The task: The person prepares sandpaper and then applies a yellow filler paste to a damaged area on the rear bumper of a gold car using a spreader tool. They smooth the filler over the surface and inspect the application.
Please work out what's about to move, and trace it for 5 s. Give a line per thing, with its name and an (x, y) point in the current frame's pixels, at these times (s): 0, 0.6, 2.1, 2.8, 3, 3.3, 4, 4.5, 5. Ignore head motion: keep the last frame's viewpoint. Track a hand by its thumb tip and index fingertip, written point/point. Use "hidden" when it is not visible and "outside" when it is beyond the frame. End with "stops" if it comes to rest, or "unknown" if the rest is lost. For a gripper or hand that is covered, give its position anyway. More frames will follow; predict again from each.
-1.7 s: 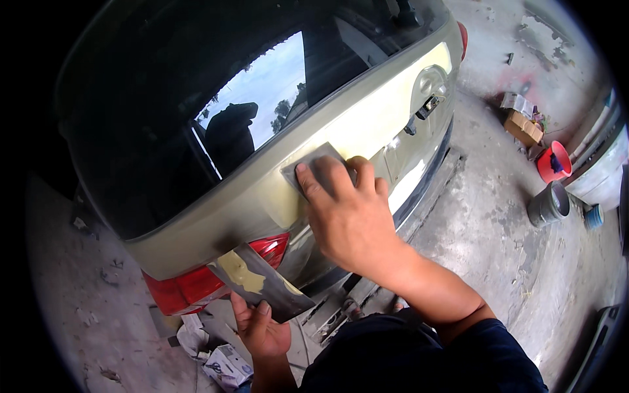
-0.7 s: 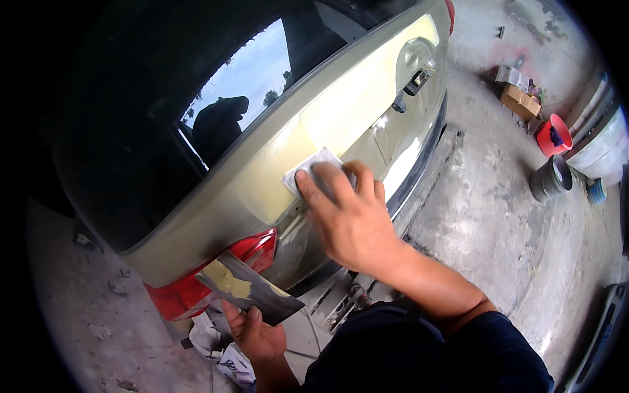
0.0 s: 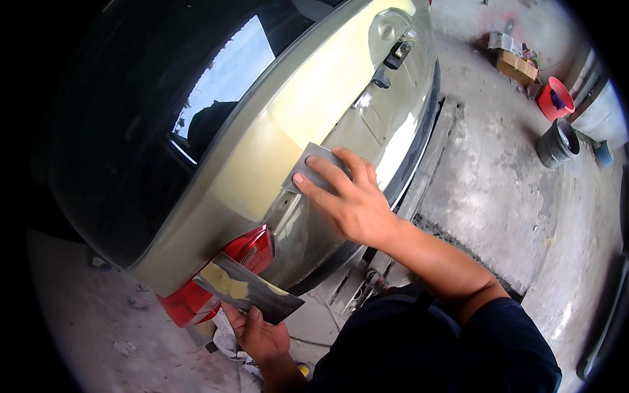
small metal filler spreader: (314, 172) (321, 174) (303, 199) (333, 153) (312, 194) (338, 263) (432, 175) (414, 166) (404, 155)
metal plate with yellow filler: (248, 288) (250, 285) (251, 281) (251, 274) (254, 269) (276, 249) (344, 202) (313, 184) (308, 206)
left hand: (257, 312)/(226, 281) (260, 310)/(229, 277) (261, 307)/(229, 272) (256, 301)/(228, 265) (259, 295)/(231, 256) (281, 279)/(251, 236) (358, 236)/(320, 198) (327, 216)/(291, 188) (367, 188)/(361, 154)
right hand: (328, 202)/(303, 181) (329, 203)/(306, 181) (307, 232)/(290, 198) (328, 195)/(322, 156) (320, 223)/(307, 188) (353, 283)/(328, 251) (447, 217)/(436, 188) (424, 208)/(417, 175) (461, 173)/(461, 145)

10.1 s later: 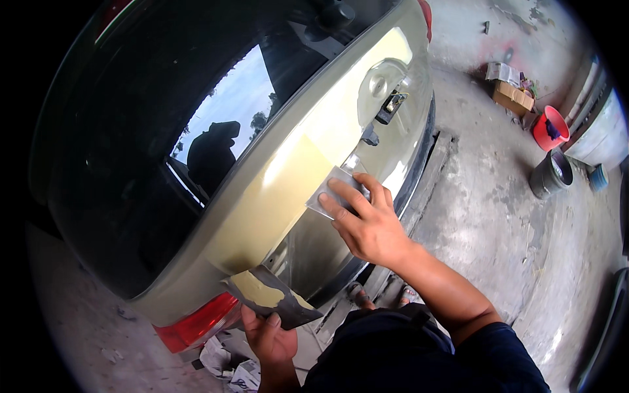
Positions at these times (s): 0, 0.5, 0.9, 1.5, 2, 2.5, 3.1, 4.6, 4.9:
small metal filler spreader: (337, 195) (332, 267) (335, 131) (281, 179) (258, 206) (280, 183) (299, 206) (304, 231) (330, 152)
metal plate with yellow filler: (270, 297) (263, 289) (259, 299) (255, 299) (255, 300) (248, 307) stops
left hand: (276, 320)/(251, 282) (272, 314)/(239, 275) (267, 322)/(236, 284) (263, 323)/(238, 281) (262, 325)/(235, 283) (258, 330)/(227, 292) stops
right hand: (343, 222)/(327, 197) (348, 293)/(328, 272) (337, 157)/(331, 121) (291, 213)/(280, 171) (272, 236)/(261, 198) (281, 219)/(276, 179) (310, 240)/(297, 203) (312, 260)/(293, 232) (335, 191)/(328, 149)

